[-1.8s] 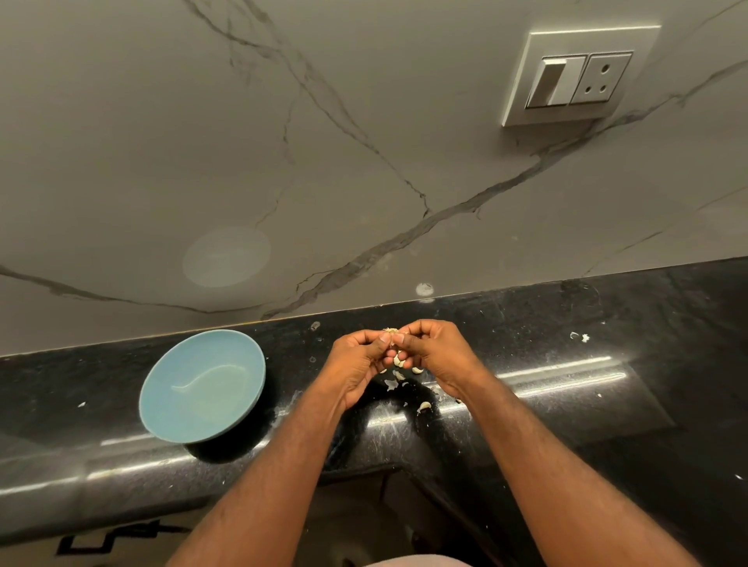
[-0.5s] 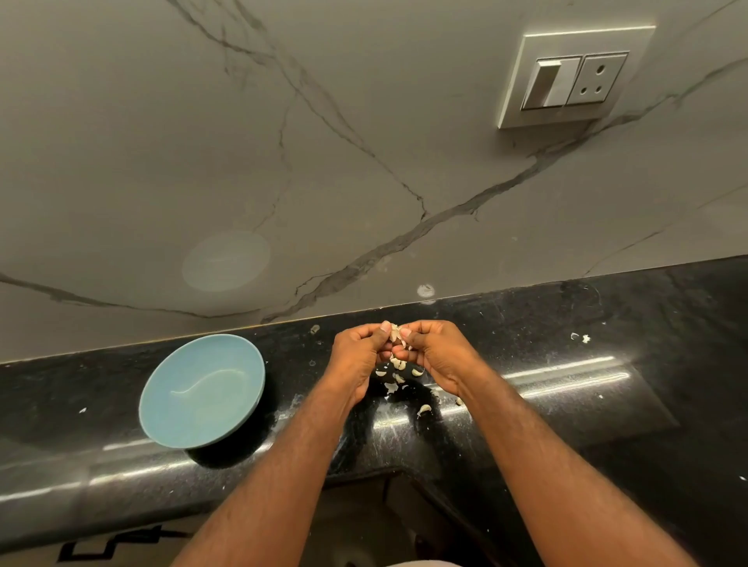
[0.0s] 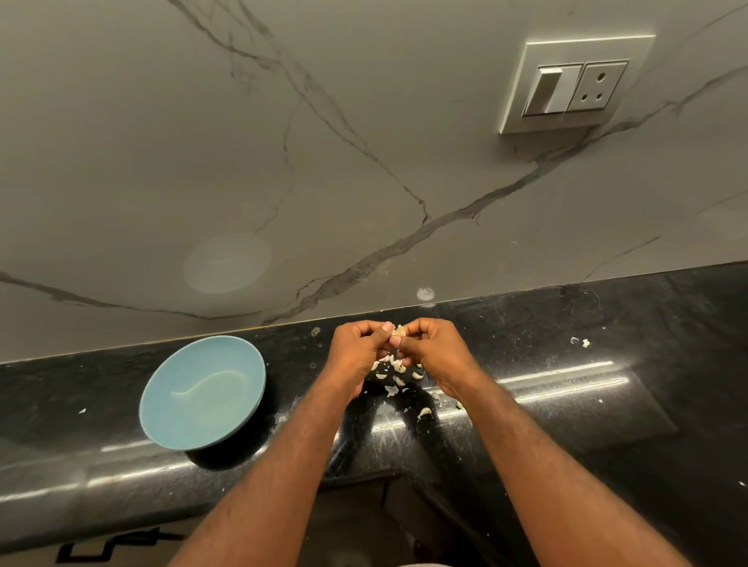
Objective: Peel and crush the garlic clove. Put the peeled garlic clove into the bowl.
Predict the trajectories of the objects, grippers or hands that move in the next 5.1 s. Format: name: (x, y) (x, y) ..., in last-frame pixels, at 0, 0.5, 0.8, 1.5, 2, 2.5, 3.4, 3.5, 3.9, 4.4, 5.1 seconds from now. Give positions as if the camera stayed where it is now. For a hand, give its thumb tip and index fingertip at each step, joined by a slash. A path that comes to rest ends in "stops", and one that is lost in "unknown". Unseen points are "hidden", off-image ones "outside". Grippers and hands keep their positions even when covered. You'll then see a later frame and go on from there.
small garlic bulb: (397, 333) (395, 335) (391, 343) (392, 341) (388, 355) (384, 354) (387, 375) (385, 373) (388, 374) (413, 368) hidden
left hand: (390, 328)/(395, 331) (384, 329)/(393, 325) (386, 335)/(395, 334) (378, 336)/(388, 329) (381, 347)/(389, 345) (388, 354)/(389, 348) (389, 384)/(392, 376) (389, 379)/(390, 374) (389, 373)/(393, 373) (403, 374)/(409, 365) (404, 374)/(408, 369)
right hand: (392, 343)/(395, 341) (402, 340)/(394, 333) (392, 341)/(391, 341) (404, 348)/(402, 339) (407, 352)/(401, 354) (411, 347)/(406, 354) (413, 394)/(421, 364) (410, 384)/(411, 357) (388, 384)/(386, 375) (427, 374)/(422, 369) (403, 375)/(409, 363)

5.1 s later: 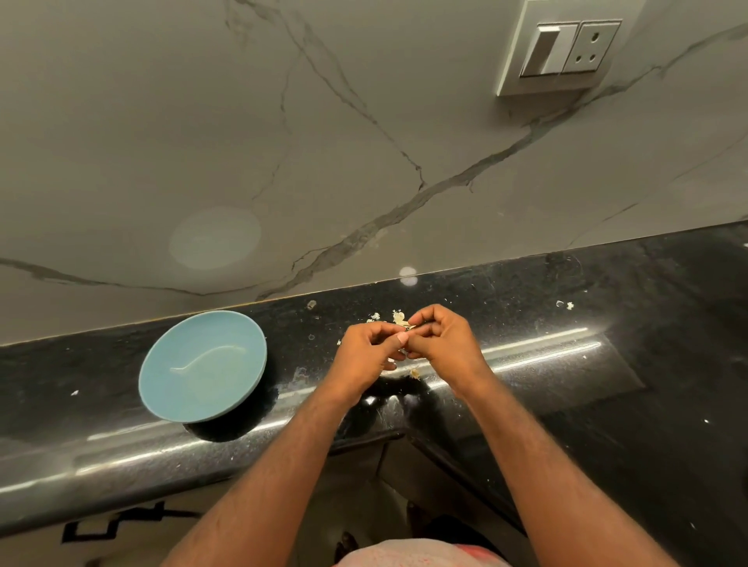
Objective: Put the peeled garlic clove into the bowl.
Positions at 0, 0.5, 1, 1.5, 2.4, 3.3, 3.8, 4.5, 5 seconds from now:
small garlic clove: (408, 330) (397, 332) (419, 328) (424, 316) (411, 299) (404, 297) (409, 298) (406, 301) (404, 303)
left hand: (405, 337)/(409, 333) (390, 333)/(395, 329) (415, 328)/(416, 318) (423, 315)/(421, 312) (407, 301)/(408, 299) (400, 299)/(407, 298) (404, 298)/(408, 301) (396, 301)/(402, 304) (397, 301)/(402, 305)
right hand: (404, 339)/(410, 327) (411, 331)/(403, 316) (421, 325)/(417, 327) (425, 314)/(423, 318) (412, 300)/(413, 305) (420, 294)/(421, 302) (412, 298)/(407, 300) (406, 300)/(407, 304) (402, 302)/(406, 306)

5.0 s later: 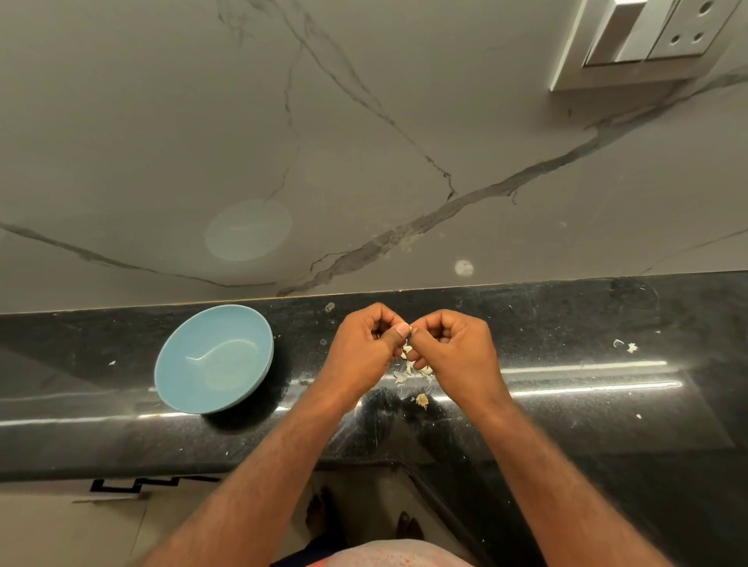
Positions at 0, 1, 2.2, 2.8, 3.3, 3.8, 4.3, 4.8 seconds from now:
left hand: (403, 326)/(407, 331) (401, 321)/(414, 326) (415, 311)/(415, 335) (407, 329)/(416, 326) (399, 336)/(392, 345) (403, 315)/(403, 324) (401, 323)/(406, 327) (405, 328)/(403, 330)
right hand: (406, 329)/(409, 334) (431, 332)/(420, 332) (421, 327)/(412, 317) (416, 330)/(412, 335) (409, 334)/(407, 346) (415, 321)/(404, 313) (410, 328)/(405, 321) (409, 327)/(407, 322)

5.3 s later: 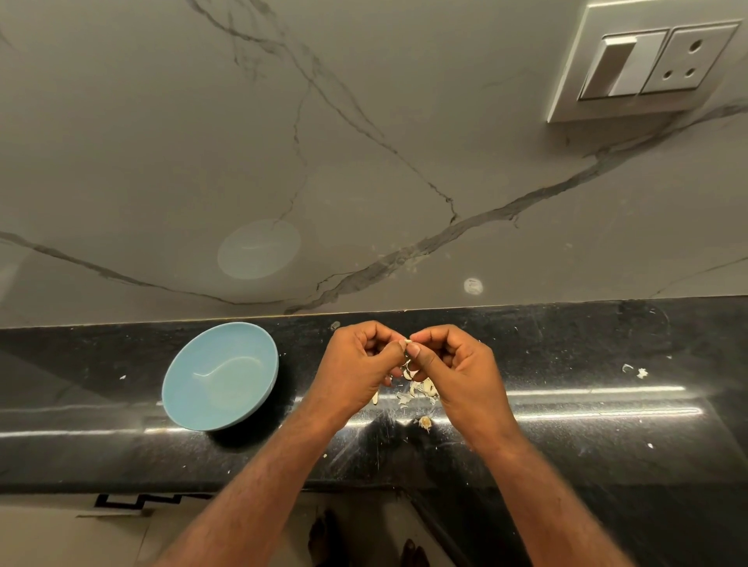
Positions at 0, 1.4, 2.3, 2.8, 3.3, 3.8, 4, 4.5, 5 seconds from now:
small garlic clove: (406, 344) (404, 344) (338, 359) hidden hidden hidden hidden hidden hidden
pale garlic clove: hidden hidden hidden hidden hidden (382, 380) (378, 364) (352, 339) (380, 319)
left hand: (406, 343)/(406, 346) (403, 346)/(401, 351) (334, 379)/(344, 394) (337, 404)/(339, 411) (348, 387)/(355, 392) (357, 384)/(358, 397) (354, 372)/(355, 385) (349, 334)/(355, 338) (375, 318)/(378, 312)
right hand: (410, 349)/(410, 341) (410, 347)/(396, 340) (342, 317)/(318, 335) (325, 355)/(309, 351) (428, 378)/(411, 377) (383, 374)/(386, 381) (382, 365)/(381, 369) (351, 345)/(351, 337) (381, 334)/(378, 321)

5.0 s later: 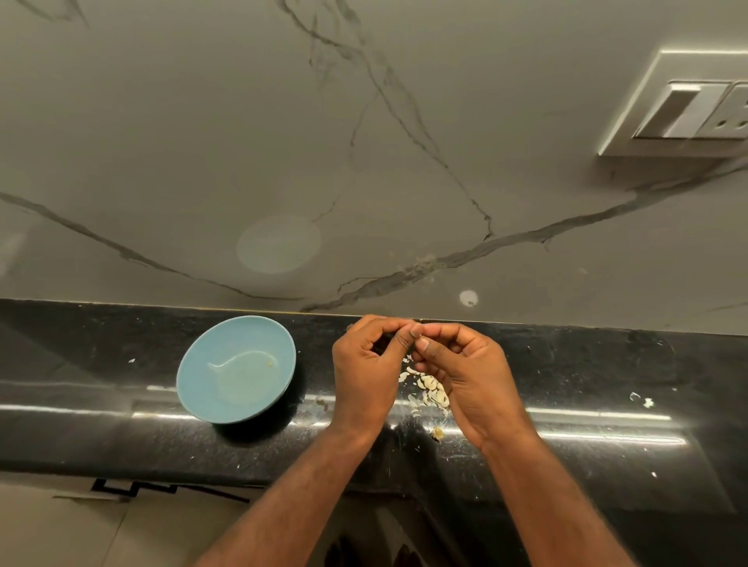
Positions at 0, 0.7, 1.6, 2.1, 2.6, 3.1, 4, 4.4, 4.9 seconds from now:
pale garlic clove: (418, 330) (424, 319) (448, 332) (443, 330) (440, 324) (444, 327) (443, 304) (438, 310) (444, 310)
left hand: (413, 327)/(417, 322) (421, 312)/(424, 327) (425, 328)/(427, 323) (416, 324)/(432, 303) (433, 320)/(439, 327) (440, 327)/(444, 332) (437, 295)/(434, 327) (432, 295)/(437, 322) (439, 298)/(440, 332)
right hand: (418, 345)/(417, 331) (424, 331)/(417, 318) (451, 336)/(445, 328) (448, 334)/(445, 327) (469, 314)/(463, 321) (445, 329)/(439, 335) (448, 306)/(439, 318) (444, 315)/(438, 305) (448, 312)/(436, 311)

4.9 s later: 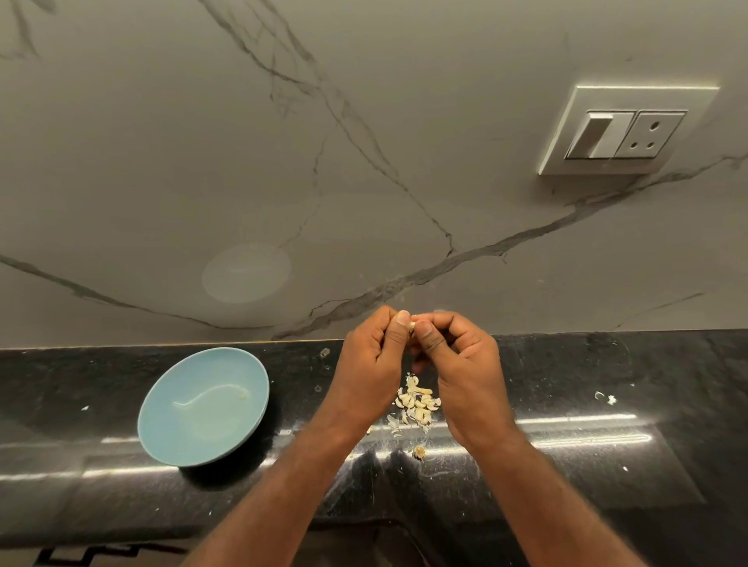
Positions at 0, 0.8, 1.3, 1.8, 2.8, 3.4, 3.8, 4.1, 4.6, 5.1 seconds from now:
left hand: (407, 313)/(411, 345) (408, 324)/(408, 347) (404, 327)/(410, 313) (399, 322)/(406, 324) (405, 334)/(408, 324) (407, 335)/(414, 325) (408, 333)/(414, 326) (401, 327)/(410, 324) (397, 326)/(402, 328) (399, 327)/(405, 336)
right hand: (417, 324)/(405, 325) (414, 317)/(403, 328) (413, 326)/(410, 316) (408, 329)/(414, 312) (414, 331)/(410, 334) (412, 337)/(412, 339) (413, 335)/(407, 339) (411, 337)/(407, 341) (403, 342)/(403, 323) (406, 332)/(404, 330)

